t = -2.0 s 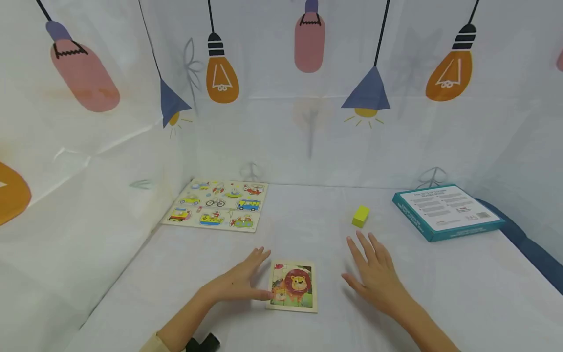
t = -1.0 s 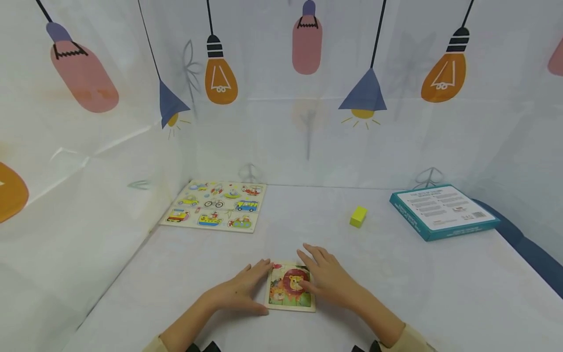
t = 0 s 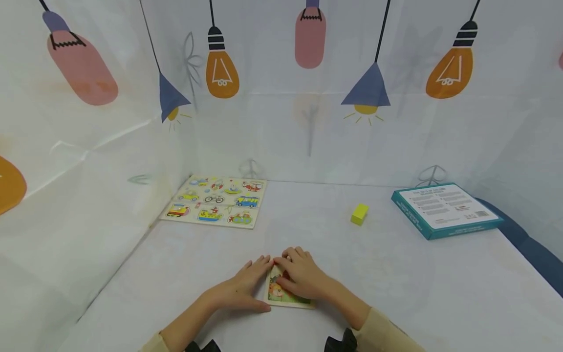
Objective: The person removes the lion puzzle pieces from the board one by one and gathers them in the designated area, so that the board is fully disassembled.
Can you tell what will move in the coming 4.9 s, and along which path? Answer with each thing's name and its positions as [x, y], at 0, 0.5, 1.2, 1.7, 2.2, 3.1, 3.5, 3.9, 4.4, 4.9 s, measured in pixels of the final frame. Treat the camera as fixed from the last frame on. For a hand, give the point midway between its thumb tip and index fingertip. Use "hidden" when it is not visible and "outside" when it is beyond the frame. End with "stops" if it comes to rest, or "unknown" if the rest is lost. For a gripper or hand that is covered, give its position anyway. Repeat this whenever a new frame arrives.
cream puzzle piece with red mark: [277, 266] [277, 264] [278, 264] [278, 262] [278, 264] [282, 261] [298, 256] [316, 255] [325, 259] [328, 259]
right hand: [274, 274] [273, 275] [273, 273] [272, 270] [271, 271] [277, 265] [293, 259] [310, 259] [323, 262] [325, 258]

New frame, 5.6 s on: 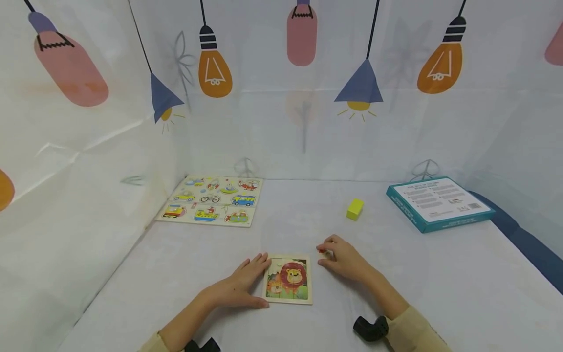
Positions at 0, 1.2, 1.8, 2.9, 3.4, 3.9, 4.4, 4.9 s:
right hand: [318, 259] [283, 270] [279, 275] [280, 276] [279, 275] [280, 272] [281, 276] [284, 270]

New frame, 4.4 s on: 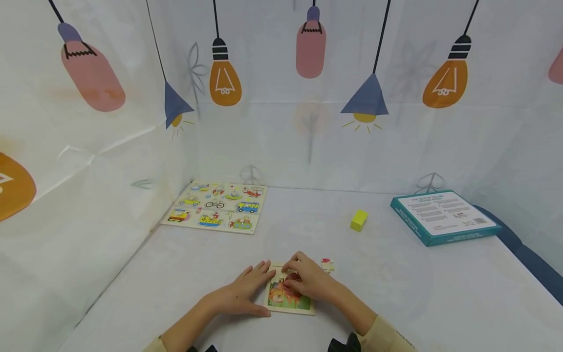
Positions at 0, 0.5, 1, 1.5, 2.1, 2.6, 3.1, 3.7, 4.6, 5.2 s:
puzzle piece with red lion mane: [289, 272] [294, 269] [307, 263] [323, 262] [344, 260] [349, 262] stops
right hand: [283, 282] [287, 277] [301, 272] [319, 270] [340, 266] [346, 268] [347, 270] [347, 267] [345, 267] [320, 277]

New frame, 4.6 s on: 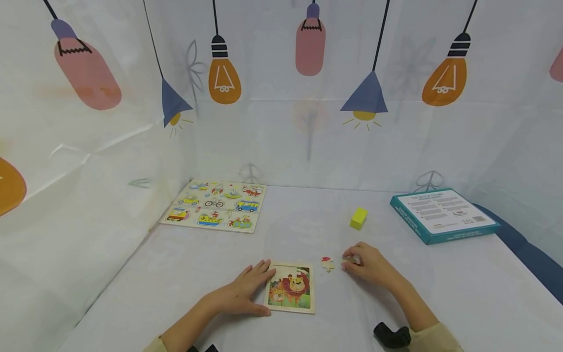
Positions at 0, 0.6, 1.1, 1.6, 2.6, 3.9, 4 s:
right hand: [345, 266] [320, 276] [301, 282] [297, 287] stops

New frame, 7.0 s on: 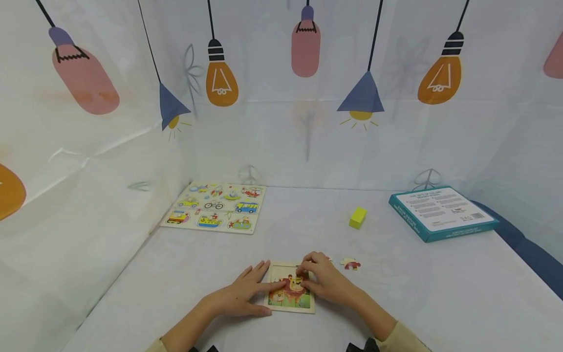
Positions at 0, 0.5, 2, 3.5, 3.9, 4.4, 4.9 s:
puzzle piece with dark green corner: [303, 274] [303, 272] [304, 269] [363, 258] [369, 261] [372, 264] [372, 264]
right hand: [299, 285] [298, 279] [299, 273] [360, 262] [367, 265] stops

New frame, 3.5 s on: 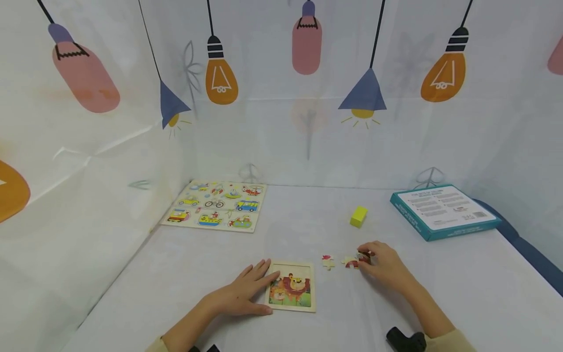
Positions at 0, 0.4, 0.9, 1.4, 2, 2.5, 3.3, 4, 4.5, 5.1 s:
puzzle piece with dark green corner: [364, 257] [370, 260] [373, 263] stops
right hand: [361, 261] [368, 264] [369, 267] [370, 266] [360, 266] [333, 276] [291, 286] [269, 294] [272, 287] [273, 287]

